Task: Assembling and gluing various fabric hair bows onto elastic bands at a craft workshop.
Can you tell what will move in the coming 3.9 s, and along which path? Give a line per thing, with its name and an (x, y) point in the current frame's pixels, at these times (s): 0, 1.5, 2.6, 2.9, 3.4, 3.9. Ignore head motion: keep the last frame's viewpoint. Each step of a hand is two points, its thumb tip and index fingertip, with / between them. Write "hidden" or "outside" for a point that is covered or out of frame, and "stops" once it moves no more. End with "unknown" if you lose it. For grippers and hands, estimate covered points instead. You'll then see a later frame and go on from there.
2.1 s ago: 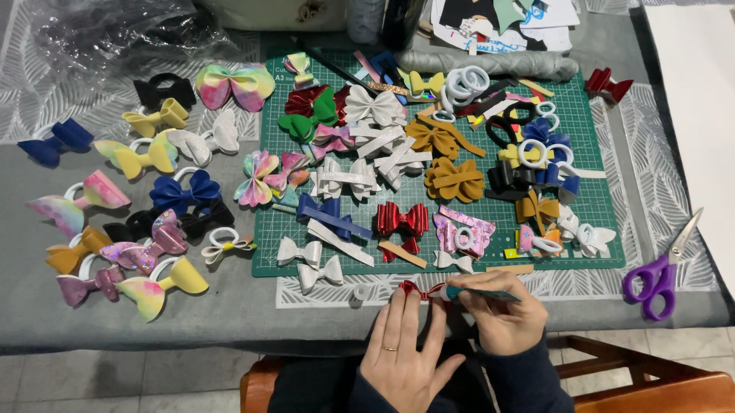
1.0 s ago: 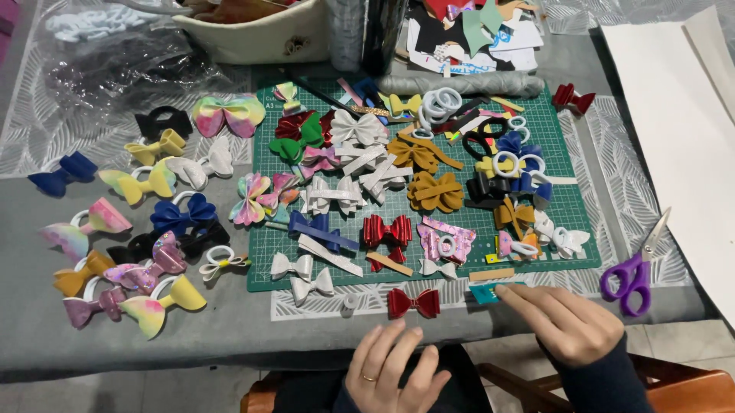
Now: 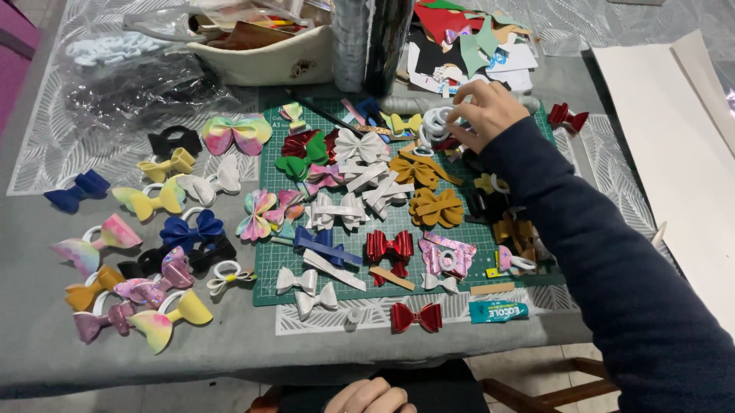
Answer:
white elastic hair band: hidden (435, 396) (427, 324) (424, 323) (420, 326) (416, 325)
left hand: (409, 401)/(408, 405) (418, 386)/(415, 374) (410, 326)/(407, 305) (409, 331)/(406, 303) (414, 331)/(411, 329) (406, 343)/(413, 319)
right hand: (453, 132)/(456, 121) (434, 392)/(447, 384) (435, 325)/(447, 298) (431, 327)/(437, 301) (425, 330)/(429, 302) (425, 329)/(429, 298)

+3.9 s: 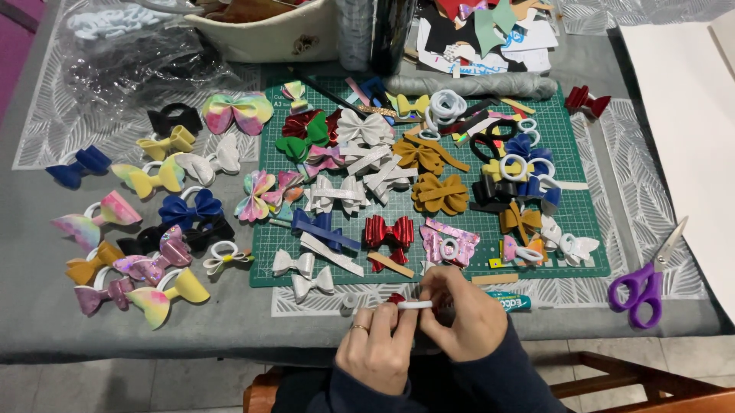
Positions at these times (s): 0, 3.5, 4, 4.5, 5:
right hand: (424, 308)/(428, 278) (367, 353)/(373, 353) (381, 333)/(376, 343) (388, 358)/(380, 361) (500, 280)/(502, 264)

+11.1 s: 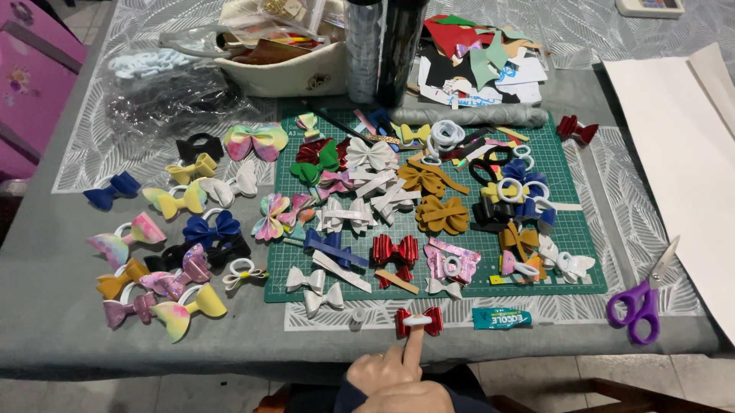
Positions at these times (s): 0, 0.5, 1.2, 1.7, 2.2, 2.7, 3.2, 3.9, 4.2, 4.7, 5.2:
teal glue tube: (501, 318) (501, 318) (501, 318) (501, 318) (501, 318) (501, 318) (501, 318) (501, 318) (501, 318) (499, 316) (523, 326)
red strip with tan backing: hidden hidden (453, 360) (438, 348) (435, 341) (436, 341) (483, 352) (482, 345) (447, 368) (447, 376) (451, 369)
left hand: (403, 361)/(416, 322) (407, 362)/(418, 323) (405, 346)/(418, 321) (407, 350)/(418, 326) (397, 356)/(411, 326) (403, 360)/(416, 325) (405, 361)/(420, 325) (434, 363)/(434, 331) (443, 357)/(448, 343) (439, 356)/(451, 354) (443, 356)/(444, 360)

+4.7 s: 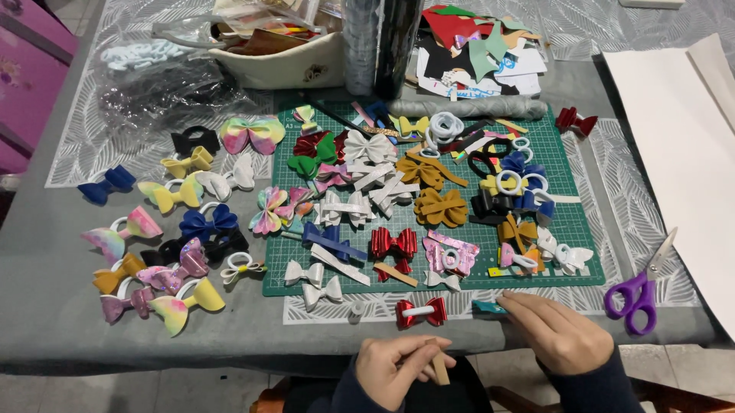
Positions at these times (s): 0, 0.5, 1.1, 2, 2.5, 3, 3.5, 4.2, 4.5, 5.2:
teal glue tube: (491, 306) (515, 316) (501, 338) (498, 347) (498, 345) (501, 343) (506, 336) (503, 309) stops
red strip with tan backing: (440, 366) (443, 359) (445, 364) (446, 367) (445, 366) (443, 366) (442, 362) (446, 356) (446, 377) (432, 281)
left hand: (432, 347)/(444, 345) (436, 347)/(437, 351) (436, 349)/(436, 353) (438, 353)/(437, 354) (437, 353)/(436, 354) (439, 352)/(435, 351) (437, 350)/(434, 349) (431, 353)/(441, 343) (436, 377)/(445, 369) (415, 317)/(417, 275)
right hand: (518, 319)/(508, 294) (519, 320)/(514, 311) (498, 340)/(500, 331) (494, 345)/(496, 339) (493, 343)/(495, 337) (500, 342)/(499, 336) (499, 329)/(503, 323) (498, 356)/(492, 331) (463, 382)/(461, 369) (442, 333)/(441, 288)

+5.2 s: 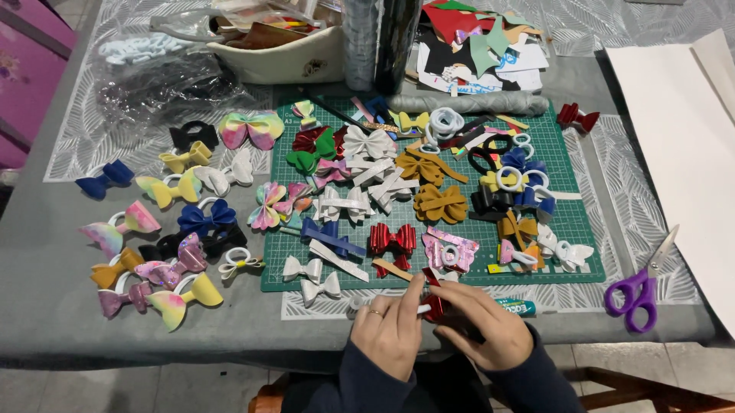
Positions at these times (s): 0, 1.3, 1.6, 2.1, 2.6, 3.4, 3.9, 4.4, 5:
small shiny red bow: (430, 309) (433, 340) (434, 331) (438, 327) (440, 327) (441, 330) (443, 330) (442, 327) (449, 336)
white elastic hair band: (423, 309) (421, 354) (426, 344) (434, 341) (434, 341) (436, 344) (435, 343) (433, 342) (436, 355)
red strip with tan backing: (432, 279) (486, 312) (480, 340) (471, 340) (471, 337) (471, 338) (473, 335) (470, 330) (476, 325)
left hand: (415, 315)/(417, 273) (425, 347)/(439, 337) (422, 331)/(441, 326) (420, 333)/(440, 323) (423, 336)/(440, 321) (431, 335)/(445, 324) (433, 332)/(443, 320) (431, 330)/(431, 312) (437, 342)/(444, 324)
right hand: (442, 331)/(441, 286) (498, 346)/(494, 320) (502, 344)/(504, 330) (469, 339)/(474, 330) (466, 336)/(470, 327) (464, 336)/(469, 326) (465, 336)/(469, 326) (461, 338)/(474, 312) (463, 336)/(470, 320)

